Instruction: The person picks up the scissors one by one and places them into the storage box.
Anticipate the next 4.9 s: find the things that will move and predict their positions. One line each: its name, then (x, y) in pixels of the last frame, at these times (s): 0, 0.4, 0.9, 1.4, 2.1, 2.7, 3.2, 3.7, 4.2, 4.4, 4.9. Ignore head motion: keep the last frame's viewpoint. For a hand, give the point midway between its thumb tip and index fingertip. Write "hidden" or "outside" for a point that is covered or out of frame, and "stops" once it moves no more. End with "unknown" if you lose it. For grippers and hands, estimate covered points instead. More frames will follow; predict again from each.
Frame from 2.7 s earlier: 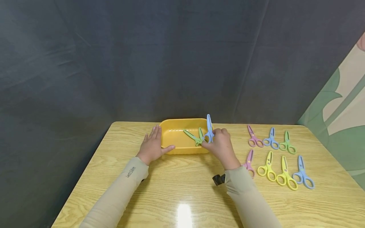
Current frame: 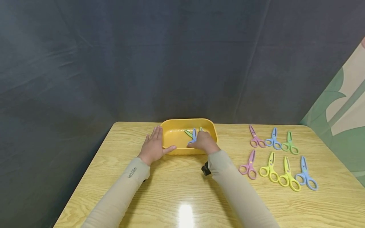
right hand: (196, 145) (196, 145) (196, 144) (196, 142) (198, 137) (198, 136) (214, 136) (234, 135) (248, 140) (253, 143) (257, 151)

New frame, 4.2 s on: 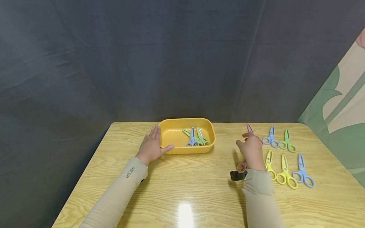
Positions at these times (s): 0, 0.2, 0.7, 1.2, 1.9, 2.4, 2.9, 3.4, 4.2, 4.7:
pink scissors: (244, 165) (244, 165) (244, 165) (244, 165) (244, 165) (249, 164) (248, 163) (249, 162) (247, 157) (246, 154)
right hand: (245, 139) (251, 141) (255, 150) (253, 158) (253, 153) (253, 151) (254, 149) (253, 143) (253, 136) (252, 132)

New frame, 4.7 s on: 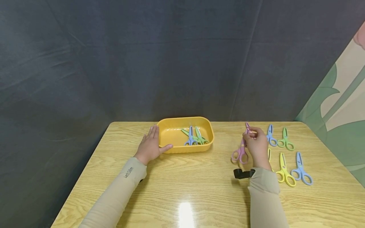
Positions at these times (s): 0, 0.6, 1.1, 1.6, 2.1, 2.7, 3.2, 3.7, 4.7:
pink scissors: (242, 149) (237, 146) (233, 142) (230, 139) (227, 137) (218, 130) (209, 126) (202, 125) (188, 133)
right hand: (250, 131) (248, 127) (245, 126) (243, 123) (240, 121) (227, 114) (215, 109) (206, 110) (194, 116)

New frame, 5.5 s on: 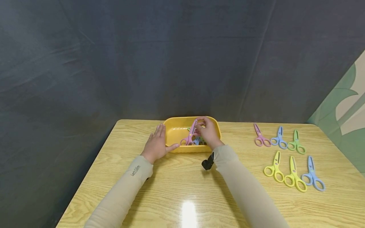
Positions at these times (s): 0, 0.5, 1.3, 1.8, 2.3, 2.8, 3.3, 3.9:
right hand: (200, 122) (200, 124) (202, 128) (203, 131) (203, 134) (202, 131) (200, 127) (203, 123)

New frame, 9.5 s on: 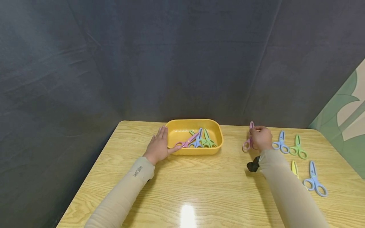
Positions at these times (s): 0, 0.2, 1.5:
pink scissors: (251, 137) (248, 136) (226, 127)
right hand: (256, 129) (253, 128) (232, 119)

